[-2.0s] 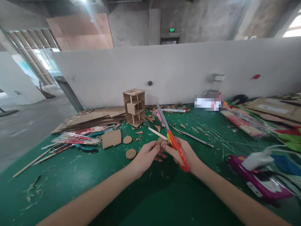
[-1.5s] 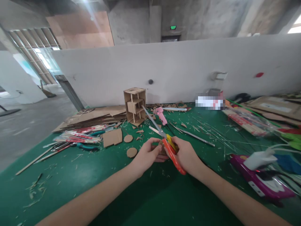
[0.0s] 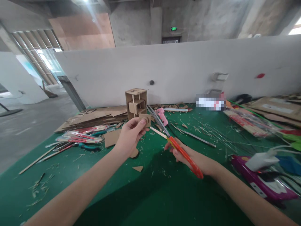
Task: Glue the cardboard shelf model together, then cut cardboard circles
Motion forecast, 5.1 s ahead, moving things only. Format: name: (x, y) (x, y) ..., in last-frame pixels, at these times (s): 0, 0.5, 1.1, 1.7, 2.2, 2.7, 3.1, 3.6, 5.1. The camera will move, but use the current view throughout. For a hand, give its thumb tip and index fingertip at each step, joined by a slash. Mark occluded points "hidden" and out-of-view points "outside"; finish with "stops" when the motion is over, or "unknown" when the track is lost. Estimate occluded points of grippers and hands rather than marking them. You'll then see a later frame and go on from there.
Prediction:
red and yellow scissors: (170, 138) (168, 139) (168, 141) (169, 141) (167, 136) (170, 135) (178, 131) (173, 134) (169, 141)
small cardboard circle: (145, 121) (146, 122) (145, 123) (147, 123) hidden hidden hidden (155, 132) (147, 125)
small cardboard piece: (145, 119) (145, 119) (144, 120) (146, 121) (153, 133) (160, 145) (162, 143) (152, 130) (144, 121)
left hand: (147, 120)/(146, 123) (148, 120)/(148, 124) (149, 120)/(148, 126) (149, 121)/(148, 129) (160, 136)/(155, 141) (167, 150)/(162, 152) (169, 147)/(167, 147) (157, 131)/(158, 134) (150, 121)/(150, 126)
right hand: (170, 151)/(168, 152) (168, 155)/(166, 151) (165, 153)/(173, 154) (167, 153)/(178, 156) (163, 152)/(169, 148) (163, 153)/(169, 144) (165, 148)/(171, 143) (169, 145)/(172, 146) (167, 152)/(177, 155)

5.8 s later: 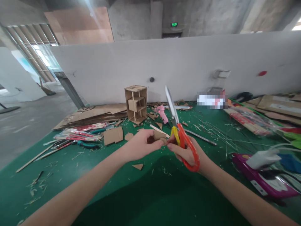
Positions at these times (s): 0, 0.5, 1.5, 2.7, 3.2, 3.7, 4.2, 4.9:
red and yellow scissors: (178, 128) (177, 129) (171, 139) (174, 138) (172, 140) (174, 141) (172, 141) (182, 131)
small cardboard circle: (164, 141) (166, 143) (148, 120) (148, 120) (146, 125) (147, 125) (146, 124) (159, 136)
small cardboard piece: (160, 136) (163, 139) (145, 117) (145, 116) (145, 119) (145, 119) (142, 119) (160, 144)
left hand: (165, 140)/(161, 146) (168, 144)/(162, 150) (149, 120)/(149, 125) (150, 121)/(150, 124) (149, 125)/(147, 130) (148, 125)/(147, 129) (148, 125)/(144, 130) (165, 149)/(160, 153)
right hand: (166, 144)/(169, 143) (165, 146)/(172, 141) (175, 159)/(171, 152) (171, 153)/(174, 151) (172, 155)/(175, 151) (171, 152)/(182, 152) (169, 151)/(183, 154) (167, 147)/(168, 144)

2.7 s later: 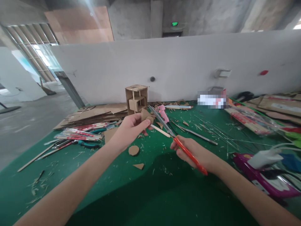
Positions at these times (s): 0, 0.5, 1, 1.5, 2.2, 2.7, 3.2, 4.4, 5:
red and yellow scissors: (175, 138) (173, 140) (175, 140) (173, 141) (184, 131) (192, 130) (182, 132) (174, 140) (177, 137)
small cardboard circle: (150, 120) (147, 125) (148, 125) (147, 124) (160, 136) (168, 143) (156, 128) (151, 125) (151, 125)
small cardboard piece: (146, 116) (146, 118) (146, 118) (144, 118) (161, 143) (166, 139) (153, 124) (149, 120) (150, 122)
left hand: (151, 120)/(151, 124) (150, 125)/(148, 130) (150, 124)/(148, 128) (149, 125)/(145, 130) (167, 149)/(162, 152) (174, 146)/(168, 147) (160, 127)/(157, 131) (155, 125)/(153, 128) (154, 125)/(151, 129)
right hand: (173, 152)/(175, 151) (173, 154)/(176, 151) (172, 152)/(184, 152) (171, 150)/(185, 154) (169, 146)/(169, 143) (169, 142)/(174, 141) (176, 143)/(175, 145) (172, 151)/(182, 152) (171, 146)/(185, 151)

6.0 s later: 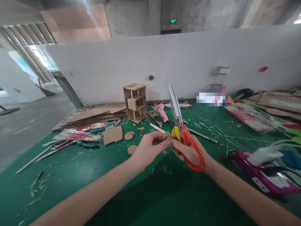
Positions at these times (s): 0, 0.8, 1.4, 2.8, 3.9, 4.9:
red and yellow scissors: (181, 129) (173, 137) (173, 138) (170, 130) (178, 129) (179, 128)
small cardboard circle: (169, 139) (151, 122) (150, 122) hidden (168, 142) (167, 141)
small cardboard piece: (167, 136) (150, 119) (149, 119) (163, 141) stops
left hand: (173, 142)/(171, 142) (155, 123)/(154, 126) (154, 122)/(153, 126) (164, 145)/(165, 147) (170, 149)/(169, 139) (173, 146)/(171, 143)
right hand: (169, 139)/(171, 143) (174, 153)/(169, 146) (173, 156)/(170, 147) (165, 146)/(166, 141) (168, 141)/(172, 139) (168, 143)/(171, 139)

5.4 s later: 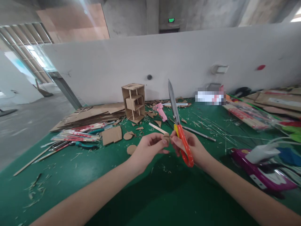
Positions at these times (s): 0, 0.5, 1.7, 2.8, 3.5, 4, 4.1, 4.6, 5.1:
red and yellow scissors: (179, 127) hidden (170, 137) (172, 134) (170, 137) (171, 138) stops
small cardboard circle: (166, 140) (145, 121) (145, 119) (145, 118) (145, 120) (145, 119) (145, 119) (144, 122) (144, 122)
small cardboard piece: (166, 137) (146, 118) (146, 117) (146, 116) (145, 118) (146, 118) (145, 118) (144, 121) (143, 124)
left hand: (169, 139)/(168, 140) (149, 119)/(147, 122) (148, 117)/(148, 121) (148, 117)/(148, 121) (147, 120)/(144, 118) (148, 120)/(145, 117) (148, 120)/(145, 118) (146, 122)/(136, 117) (145, 125)/(136, 116)

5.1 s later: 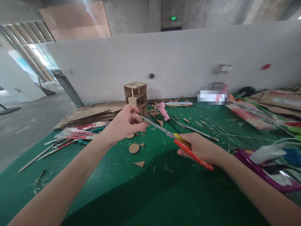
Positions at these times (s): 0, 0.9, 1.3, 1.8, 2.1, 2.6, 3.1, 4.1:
red and yellow scissors: (175, 138) (178, 131) (179, 128) (178, 130) (174, 136) (173, 137) stops
small cardboard circle: (147, 121) (146, 122) (143, 145) (148, 150) stops
small cardboard piece: (146, 123) (147, 120) (146, 124) (146, 121) (148, 117) stops
left hand: (148, 124)/(139, 114) (148, 123)/(147, 118) (153, 130)/(150, 124) (151, 124)/(147, 120) (153, 121)/(146, 118) (156, 120)/(147, 120) (157, 123)/(149, 122) (155, 121)/(152, 125)
right hand: (174, 152)/(186, 150) (175, 145)/(177, 143) (175, 138)/(176, 140) (174, 141)/(175, 142) (172, 150)/(169, 146) (173, 154)/(169, 148) (170, 153)/(173, 152) (171, 154)/(172, 151)

